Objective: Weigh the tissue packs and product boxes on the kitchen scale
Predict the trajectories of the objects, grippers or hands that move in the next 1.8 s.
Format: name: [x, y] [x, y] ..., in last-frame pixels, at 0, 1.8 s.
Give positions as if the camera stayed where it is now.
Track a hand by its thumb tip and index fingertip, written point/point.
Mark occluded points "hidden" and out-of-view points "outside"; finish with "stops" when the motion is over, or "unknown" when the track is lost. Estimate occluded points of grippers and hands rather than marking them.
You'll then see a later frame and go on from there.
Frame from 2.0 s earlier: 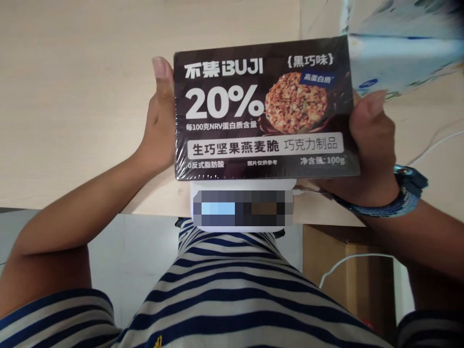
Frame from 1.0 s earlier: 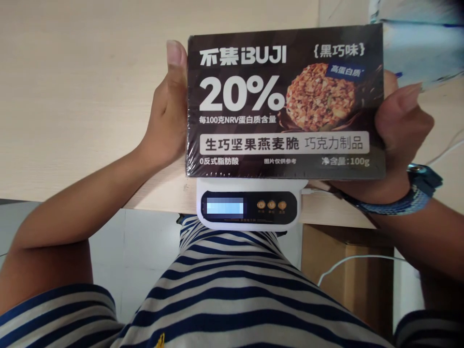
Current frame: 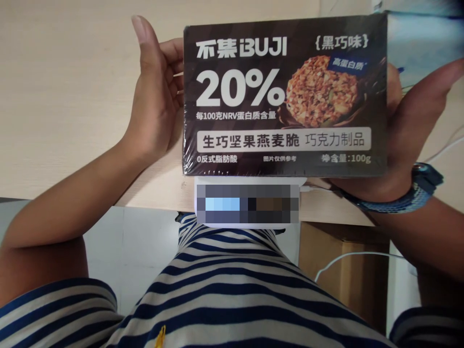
dark BUJI chocolate oat crisp box: [284, 98] [462, 100]
left hand: outside/[228, 73] outside/[370, 48]

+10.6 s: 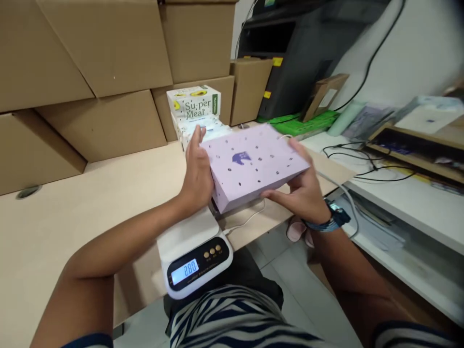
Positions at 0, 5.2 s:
lilac dotted box: [254, 164] [197, 202]
left hand: [191, 155]/[196, 125] [27, 305]/outside
right hand: [256, 203]/[286, 147] [274, 207]/[260, 161]

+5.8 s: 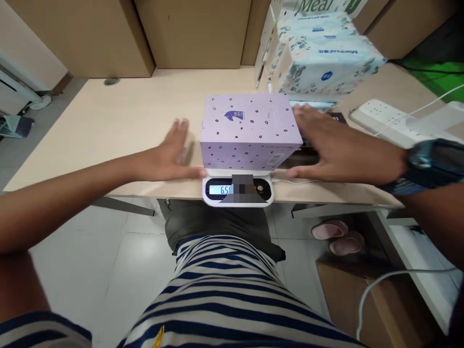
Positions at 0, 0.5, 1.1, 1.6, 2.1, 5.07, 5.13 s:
dark BUJI chocolate oat crisp box: [319, 133] [319, 133] [319, 133] [319, 133] hidden [253, 138] [251, 137]
lilac dotted box: [249, 130] [238, 47] [167, 111] [164, 88] [160, 80] [175, 70] [175, 70]
right hand: [284, 175]/[281, 116] [234, 76]/[243, 15] [172, 121]/[177, 88] [170, 91]/[175, 79] [167, 84]/[174, 73] unknown

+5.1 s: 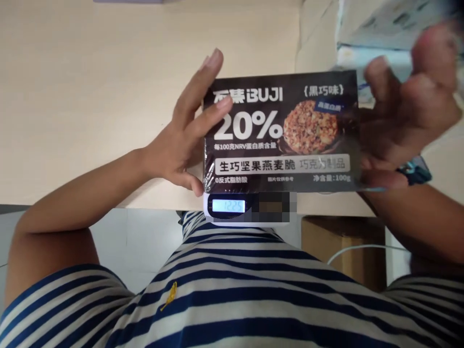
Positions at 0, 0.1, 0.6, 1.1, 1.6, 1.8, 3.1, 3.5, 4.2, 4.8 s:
dark BUJI chocolate oat crisp box: [281, 132] [280, 132] [290, 139] [293, 140] [293, 142] [293, 141] [290, 142] [289, 141] [288, 139] [282, 134]
left hand: [225, 184]/[228, 117] [226, 183]/[228, 116] [203, 189]/[240, 104] [190, 177]/[194, 60] [185, 151]/[197, 51] [195, 150]/[198, 45] [172, 134]/[205, 56] [179, 125]/[212, 56] [170, 130]/[205, 56] [144, 52]/[190, 94]

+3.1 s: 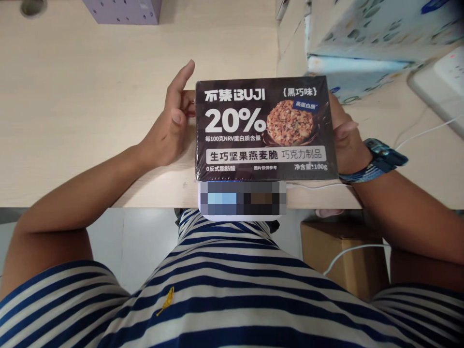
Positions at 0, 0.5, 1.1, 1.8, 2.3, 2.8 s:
left hand: [164, 131]/[193, 63] [171, 123]/[198, 63] [162, 127]/[193, 63] [139, 61]/[183, 99] [166, 86]/[199, 116] [160, 86]/[196, 119]
right hand: [352, 131]/[305, 78] [352, 124]/[300, 80] [370, 119]/[292, 85] [352, 75]/[280, 124] [329, 90]/[271, 127] [340, 82]/[270, 125]

